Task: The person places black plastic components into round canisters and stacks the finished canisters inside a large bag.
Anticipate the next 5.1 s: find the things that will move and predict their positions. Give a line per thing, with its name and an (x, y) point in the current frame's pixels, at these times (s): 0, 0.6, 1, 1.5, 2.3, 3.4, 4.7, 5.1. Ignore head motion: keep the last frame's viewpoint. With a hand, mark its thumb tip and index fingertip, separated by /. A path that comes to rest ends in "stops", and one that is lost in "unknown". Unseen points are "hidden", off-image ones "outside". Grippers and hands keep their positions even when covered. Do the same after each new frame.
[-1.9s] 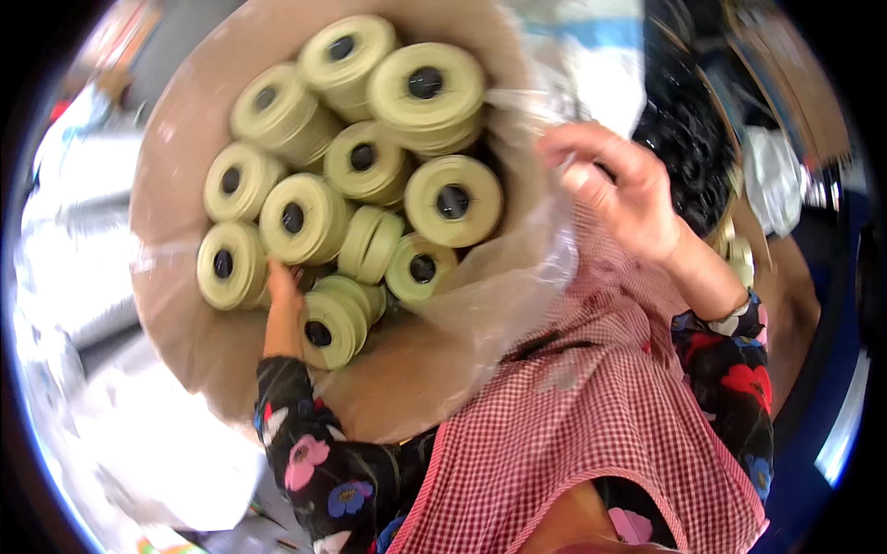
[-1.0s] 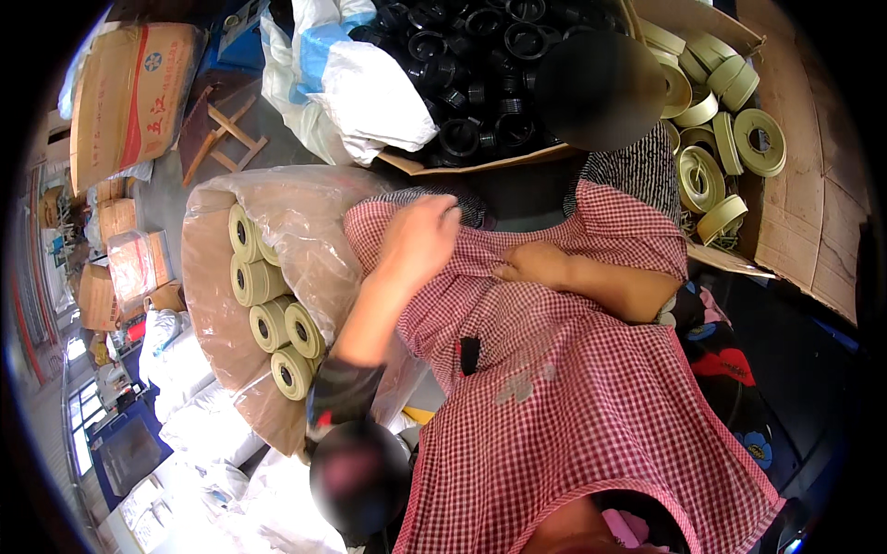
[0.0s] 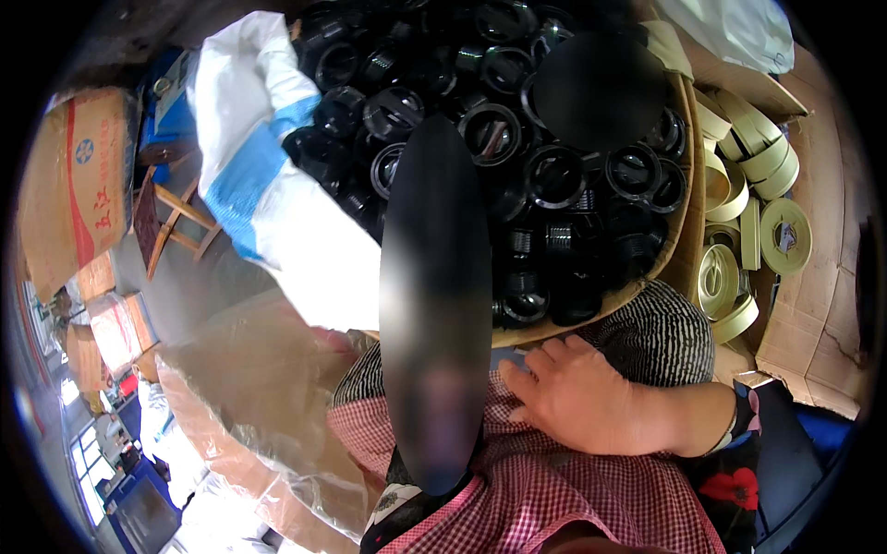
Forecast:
olive round canister: hidden hidden hidden hidden hidden hidden (775, 152) (628, 74)
black plastic cap: hidden hidden hidden (280, 249) (286, 293) (433, 180) hidden hidden
white and blue woven sack: (277, 180) (277, 180) (277, 180) (277, 180) (277, 187) (259, 186) stops
left hand: (514, 358)/(507, 338) (528, 362)/(522, 340) (545, 382)/(539, 356) (270, 255)/(283, 232) (262, 301)/(285, 281) (442, 189)/(423, 187) (479, 207)/(460, 206) (322, 175)/(316, 179)
right hand: (522, 412)/(514, 365) (531, 403)/(524, 356) (511, 358)/(503, 314) (502, 269)/(507, 229) (318, 261)/(318, 230) (667, 100)/(694, 73) (725, 219)/(780, 167) (565, 177)/(625, 102)

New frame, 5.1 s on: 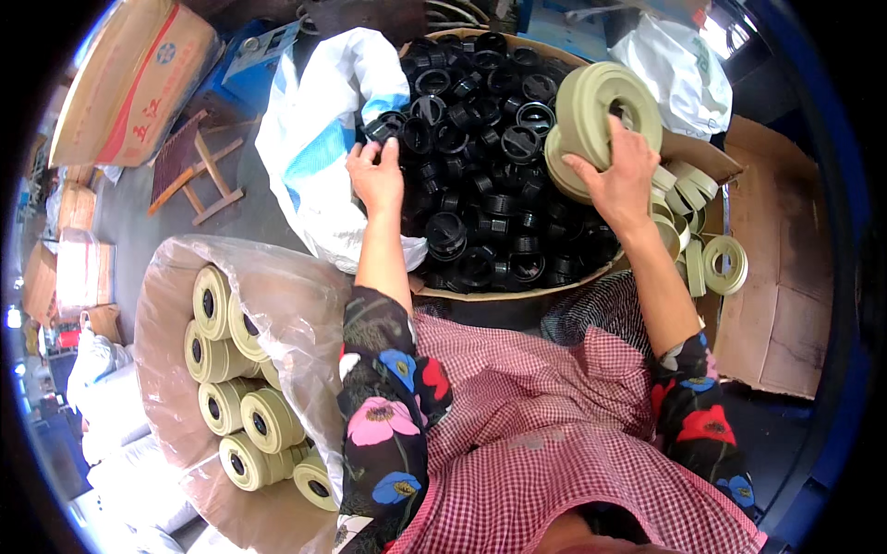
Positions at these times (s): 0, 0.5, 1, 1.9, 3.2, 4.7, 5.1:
olive round canister: (607, 111) (573, 120) (539, 141) (518, 180) (503, 186) (426, 190) (426, 190)
olive round canister: (568, 163) (586, 161) (604, 159) (604, 159) (604, 159) (511, 175) (522, 166)
black plastic cap: hidden hidden (465, 173) hidden hidden (403, 183) (403, 183)
left hand: (403, 145)/(392, 151) (498, 159)/(485, 155) (490, 183)/(480, 183) (510, 171)/(511, 157) (501, 176)/(507, 175) (476, 155)/(480, 147) (512, 172)/(495, 155)
right hand: (571, 162)/(604, 122) (548, 170)/(590, 122) (543, 176)/(548, 140) (539, 197)/(530, 147) (528, 178)/(519, 183) (545, 160)/(522, 158) (553, 160)/(524, 150)

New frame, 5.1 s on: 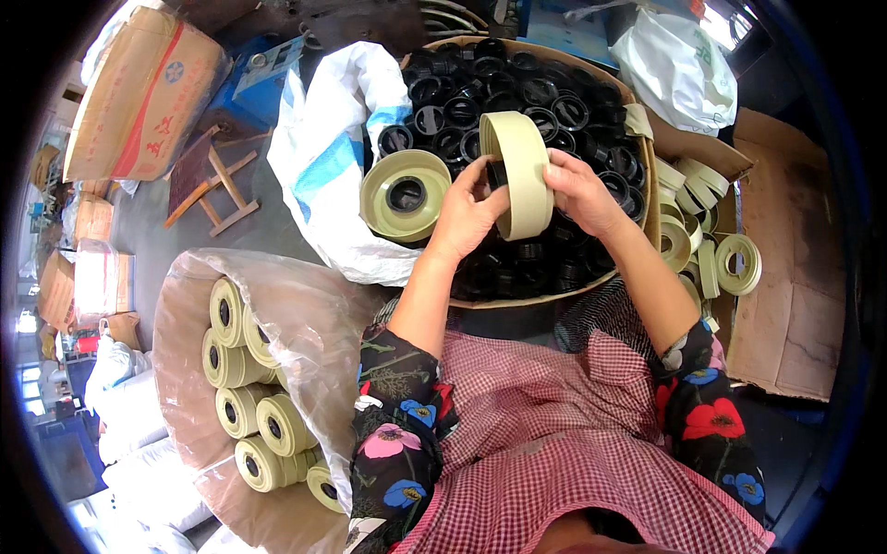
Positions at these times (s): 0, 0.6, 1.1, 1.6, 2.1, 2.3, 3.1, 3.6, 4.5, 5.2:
olive round canister: (517, 175) (497, 192) (499, 188) (419, 171) (398, 185) (407, 189) stops
olive round canister: hidden hidden hidden hidden hidden hidden (702, 191) (545, 162) (535, 179) (528, 184)
black plastic cap: (495, 175) hidden hidden (404, 162) (395, 178) (396, 181) stops
left hand: (507, 181)/(492, 164) (498, 174)/(512, 174) (491, 188)/(486, 176) (424, 163)/(400, 148) (418, 183)/(380, 161) (409, 179)/(377, 160) (515, 194)/(500, 190) (548, 188)/(547, 170) (533, 175)/(532, 164) (523, 162)/(537, 165)
right hand: (545, 166)/(519, 157) (517, 216)/(511, 165) (514, 171)/(508, 160) (543, 148)/(545, 172) (565, 140)/(561, 155) (656, 121)/(648, 122) (713, 187)/(718, 169) (581, 154)/(571, 143) (566, 154)/(561, 166) (562, 199)/(551, 165)

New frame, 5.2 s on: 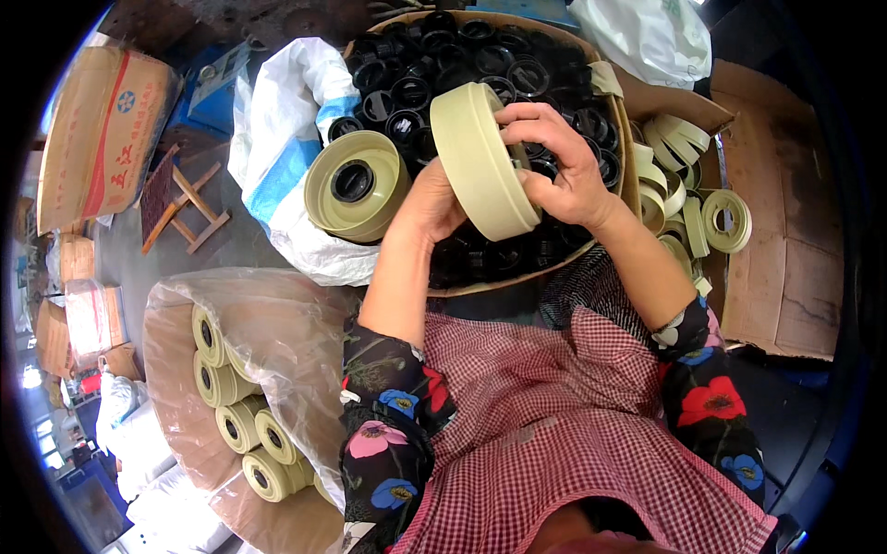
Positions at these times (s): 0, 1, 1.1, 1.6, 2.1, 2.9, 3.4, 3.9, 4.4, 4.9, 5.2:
olive round canister: (484, 161) (493, 152) (495, 156) (502, 142) (486, 157) (490, 151) (494, 165) (493, 169) (517, 175) (362, 153) (338, 172)
black plastic cap: hidden (469, 146) (472, 149) (481, 143) hidden hidden hidden hidden (496, 166) (383, 162) (327, 165)
left hand: (476, 138)/(494, 138) (497, 163)/(469, 126) (498, 164)/(472, 127) (501, 157)/(480, 126) (479, 140)/(493, 141) (482, 141)/(488, 140) (489, 155)/(497, 152) (496, 162)/(503, 159) (526, 172)/(505, 156) (357, 142)/(340, 127) (350, 160)/(307, 155)
right hand: (523, 173)/(505, 138) (516, 112)/(495, 119) (511, 125)/(504, 151) (530, 110)/(507, 108) (510, 148)/(499, 133) (517, 132)/(524, 153) (519, 124)/(517, 132) (520, 122)/(518, 152) (525, 119)/(501, 134) (539, 110)/(545, 138) (545, 103)/(546, 128)

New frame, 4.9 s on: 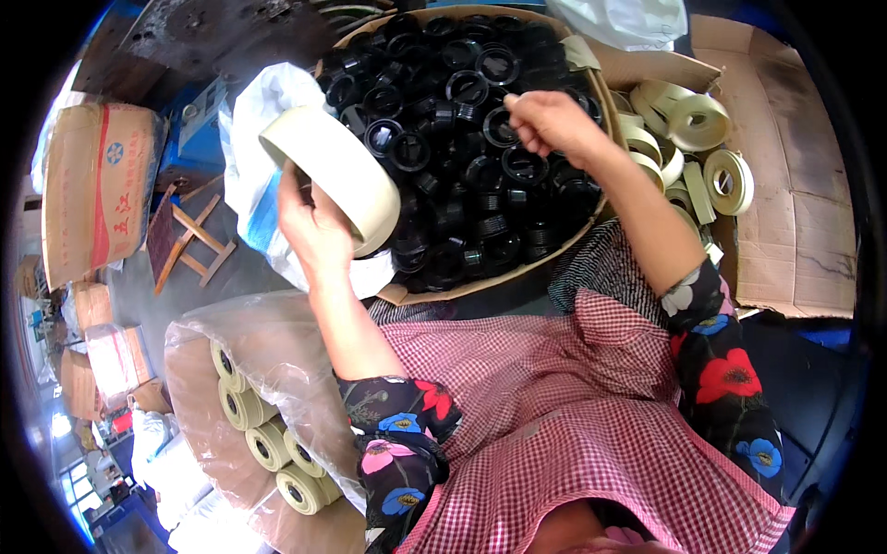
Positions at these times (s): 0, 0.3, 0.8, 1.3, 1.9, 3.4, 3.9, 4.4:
olive round canister: (333, 177) (320, 196) (333, 197) (333, 197) (333, 197) (333, 197) (333, 197) hidden
olive round canister: hidden hidden hidden (627, 127) (534, 208) (509, 316) (290, 194) (319, 192)
olive round canister: hidden hidden hidden hidden hidden (700, 188) (627, 140) (639, 153)
black plastic cap: (358, 180) (307, 191) (320, 194) (320, 194) (320, 194) (320, 194) hidden hidden
black plastic cap: hidden hidden hidden (488, 153) (531, 228) hidden (284, 184) (314, 178)
left hand: (326, 168)/(309, 154) (328, 182)/(288, 183) (415, 167)/(399, 147) (519, 196)/(520, 174) (538, 240)/(519, 217) (517, 328)/(519, 287) (301, 180)/(270, 174) (321, 169)/(291, 162)
right hand: (506, 99)/(518, 126) (512, 90)/(519, 115) (624, 90)/(630, 87) (623, 134)/(627, 128) (580, 231)/(557, 205) (582, 302)/(565, 328) (617, 136)/(622, 124) (630, 171)/(638, 156)

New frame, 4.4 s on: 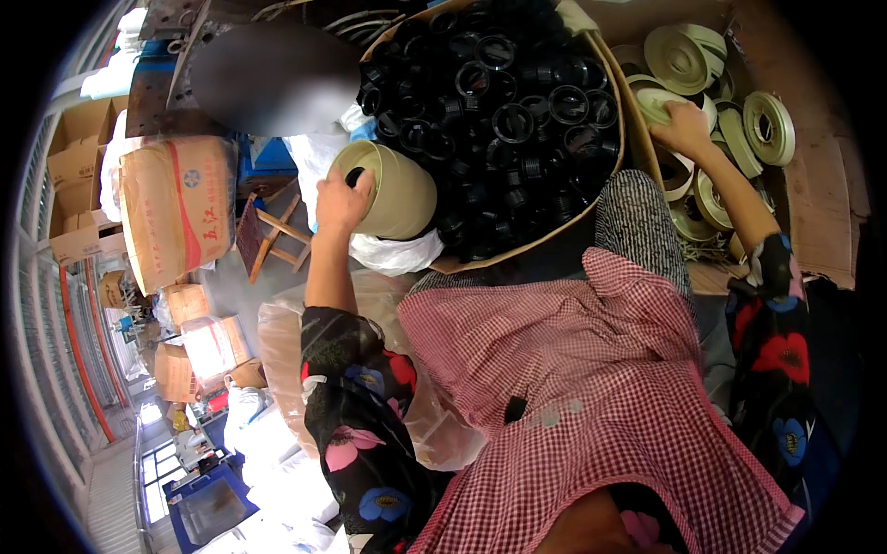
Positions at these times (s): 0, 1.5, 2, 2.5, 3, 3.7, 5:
olive round canister: (665, 108) (555, 286) (410, 212) (339, 183) (351, 178) stops
olive round canister: hidden (660, 122) (660, 122) (654, 111) (672, 151) (564, 239) (548, 258)
black plastic cap: (356, 179) (334, 213) hidden hidden hidden hidden hidden
black plastic cap: hidden (522, 280) (394, 210) (329, 178) (341, 175) stops
black plastic cap: hidden hidden hidden hidden hidden (540, 229) (513, 259)
left hand: (366, 168)/(343, 166) (560, 295)/(557, 227) (405, 224)/(387, 169) (346, 179)/(320, 169) (415, 154)/(402, 156) (556, 257)/(538, 245) (547, 266)/(538, 220)
right hand: (661, 128)/(669, 111) (590, 345)/(575, 250) (623, 138)/(615, 153) (659, 116)/(678, 99) (677, 139)/(687, 135) (601, 274)/(573, 214) (567, 238)/(554, 264)

